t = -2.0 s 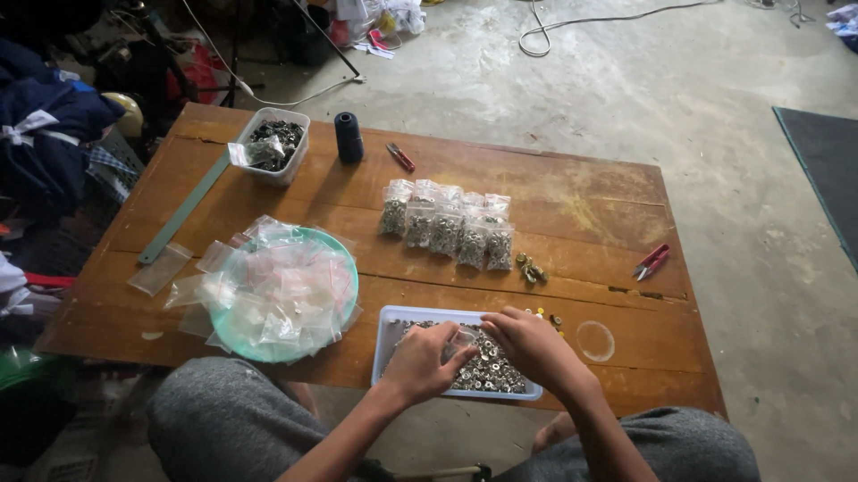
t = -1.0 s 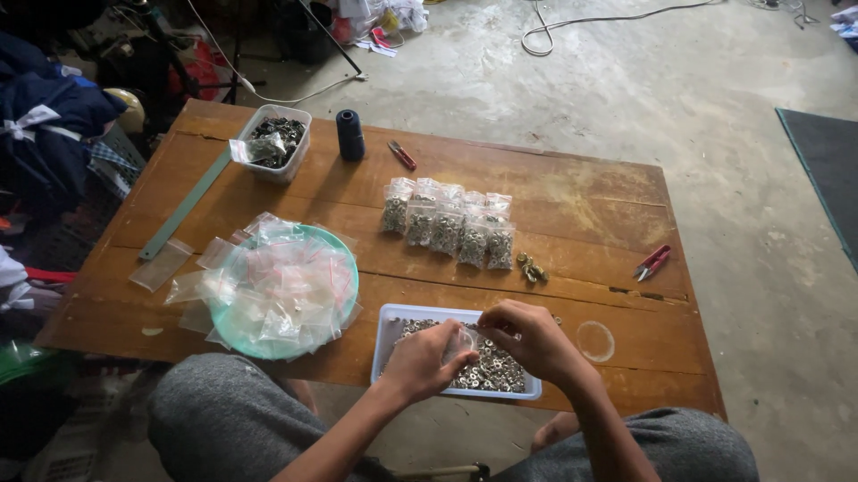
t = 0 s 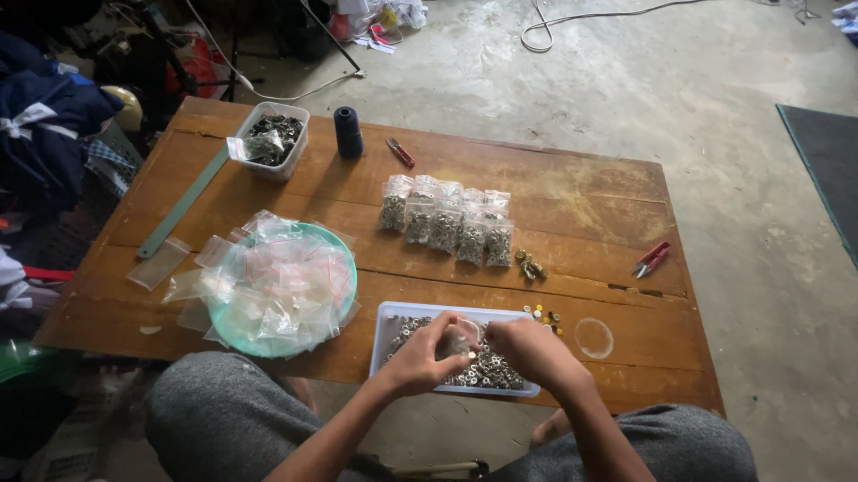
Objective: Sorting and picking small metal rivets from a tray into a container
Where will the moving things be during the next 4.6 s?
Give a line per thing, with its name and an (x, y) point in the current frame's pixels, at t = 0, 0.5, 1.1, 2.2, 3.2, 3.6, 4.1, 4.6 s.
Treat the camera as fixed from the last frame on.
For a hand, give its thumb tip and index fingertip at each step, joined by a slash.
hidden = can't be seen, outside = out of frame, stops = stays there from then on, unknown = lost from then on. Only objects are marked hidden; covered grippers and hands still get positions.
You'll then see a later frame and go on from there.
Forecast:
small clear zip bag of rivets: (459, 337) (454, 320) (452, 329) (447, 322) (459, 338) stops
left hand: (467, 361)/(471, 334) (471, 341)/(465, 317) (470, 340)/(459, 321) (470, 327)/(461, 322) (471, 344)/(464, 334) (477, 348)/(468, 336) (476, 353)/(467, 339) (478, 337)/(469, 338)
right hand: (497, 346)/(505, 350) (475, 368)/(473, 357) (483, 333)/(479, 321) (492, 347)/(489, 349) (476, 330)/(474, 324) (490, 327)/(480, 319) (481, 327)/(471, 315) (467, 341)/(466, 331)

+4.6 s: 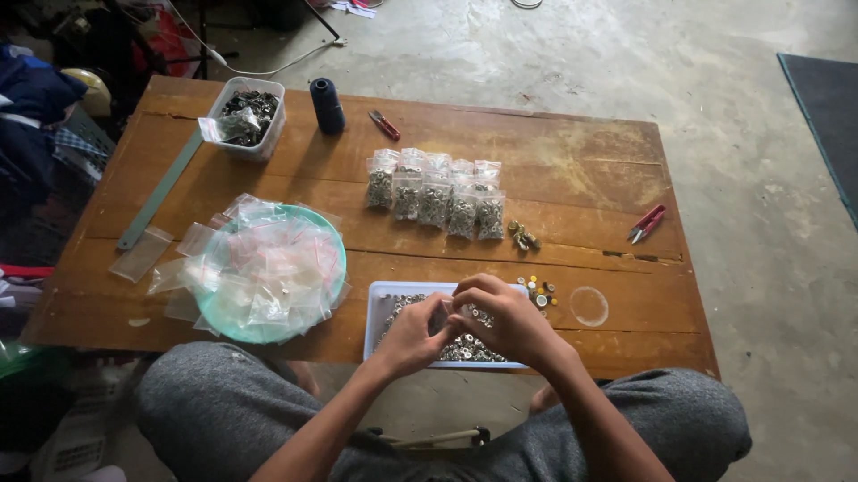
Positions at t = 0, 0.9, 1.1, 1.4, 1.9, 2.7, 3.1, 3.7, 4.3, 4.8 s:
small clear zip bag of rivets: (449, 315) (452, 315) (451, 313) (455, 317) (453, 308) (449, 311) (448, 315) (449, 315) (435, 351) (438, 333)
left hand: (468, 314)/(460, 315) (470, 327)/(466, 310) (471, 328)/(464, 312) (476, 333)/(464, 315) (477, 323)/(470, 302) (468, 325)/(461, 311) (473, 331)/(465, 309) (475, 329)/(472, 316) (462, 368)/(458, 342) (457, 335)/(445, 331)
right hand: (458, 319)/(456, 309) (468, 304)/(463, 299) (469, 303)/(464, 298) (469, 303)/(465, 298) (470, 300)/(464, 295) (469, 303)/(463, 302) (466, 301)/(462, 300) (468, 300)/(463, 299) (488, 329)/(486, 325) (460, 353)/(462, 341)

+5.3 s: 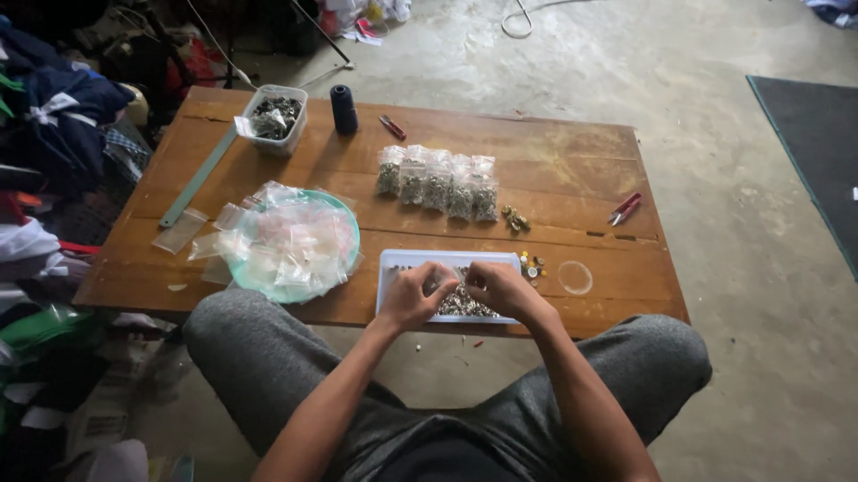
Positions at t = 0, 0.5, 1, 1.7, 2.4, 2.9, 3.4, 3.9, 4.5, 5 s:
left hand: (458, 283)/(444, 278) (457, 287)/(445, 280) (458, 285)/(448, 280) (466, 293)/(451, 268) stops
right hand: (469, 294)/(470, 284) (463, 288)/(462, 280) (464, 274)/(462, 263) (472, 266)/(475, 253) (462, 270)/(462, 251) (460, 271)/(460, 269) (460, 270)/(460, 269) (459, 271)/(458, 266) (463, 271)/(455, 266) (464, 265)/(460, 263)

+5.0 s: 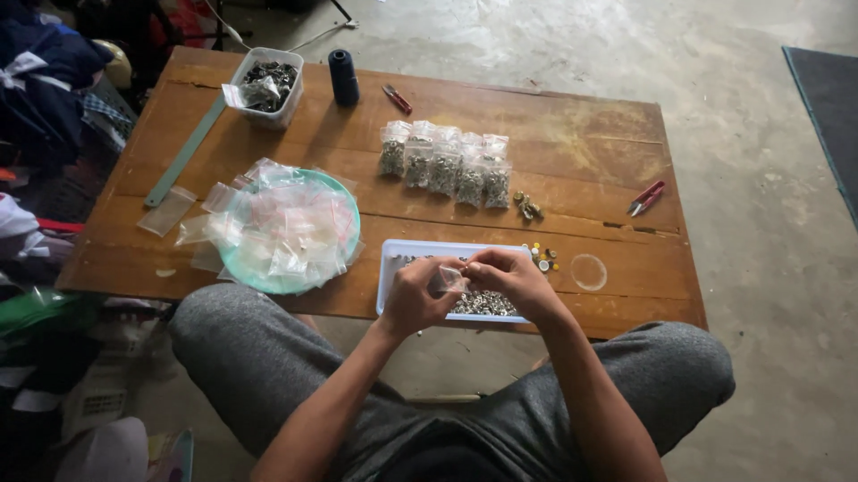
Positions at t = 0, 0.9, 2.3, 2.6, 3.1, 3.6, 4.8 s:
small clear zip bag of rivets: (449, 280) (453, 280) (438, 264) (439, 265) (447, 271) (448, 274) (456, 282)
left hand: (467, 288)/(462, 266) (475, 292)/(460, 273) (463, 274)/(447, 245) (464, 272)/(450, 250) (467, 279)/(460, 261) (470, 282)/(462, 260) (473, 293)/(464, 266)
right hand: (470, 264)/(466, 260) (473, 270)/(466, 263) (479, 304)/(478, 298) (481, 309)/(479, 301) (479, 306)/(476, 300) (482, 299)/(475, 297) (473, 269)/(465, 262)

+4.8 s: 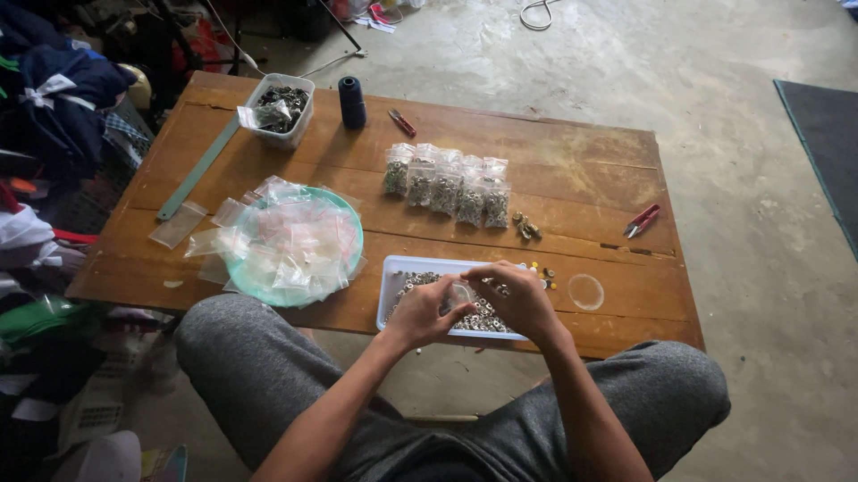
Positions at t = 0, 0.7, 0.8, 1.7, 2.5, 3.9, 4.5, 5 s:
left hand: (473, 307)/(465, 281) (462, 288)/(459, 277) (463, 289)/(459, 278) (468, 298)/(459, 277) stops
right hand: (472, 283)/(465, 277) (471, 309)/(458, 297) (468, 311)/(461, 302) (474, 303)/(473, 295) (466, 283)/(463, 286) (474, 270)/(470, 268) (468, 274)/(462, 264) (470, 270)/(464, 253)

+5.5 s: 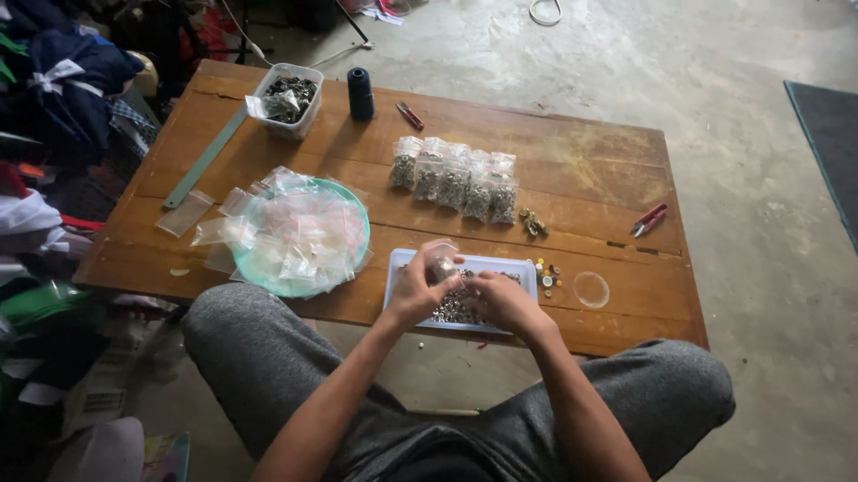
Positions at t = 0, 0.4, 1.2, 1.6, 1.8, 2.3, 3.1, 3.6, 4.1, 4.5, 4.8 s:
small clear zip bag of rivets: (441, 265) (442, 268) (454, 276) (461, 279) (463, 279) (455, 267) (433, 263) (450, 273) (456, 281) stops
left hand: (465, 277)/(454, 242) (471, 282)/(459, 255) (473, 280)/(462, 279) (481, 275)/(469, 279) (481, 284)/(472, 275) (474, 281)/(468, 261) (456, 262)/(444, 253) (464, 278)/(455, 272) (474, 286)/(466, 274) stops
right hand: (471, 303)/(464, 289) (481, 299)/(477, 296) (471, 252)/(467, 240) (471, 269)/(468, 258) (480, 267)/(471, 259) (503, 269)/(494, 260) (485, 294)/(475, 290) (482, 256)/(473, 252) (473, 276)/(468, 268) (474, 268)/(471, 261) (476, 268)/(468, 260)

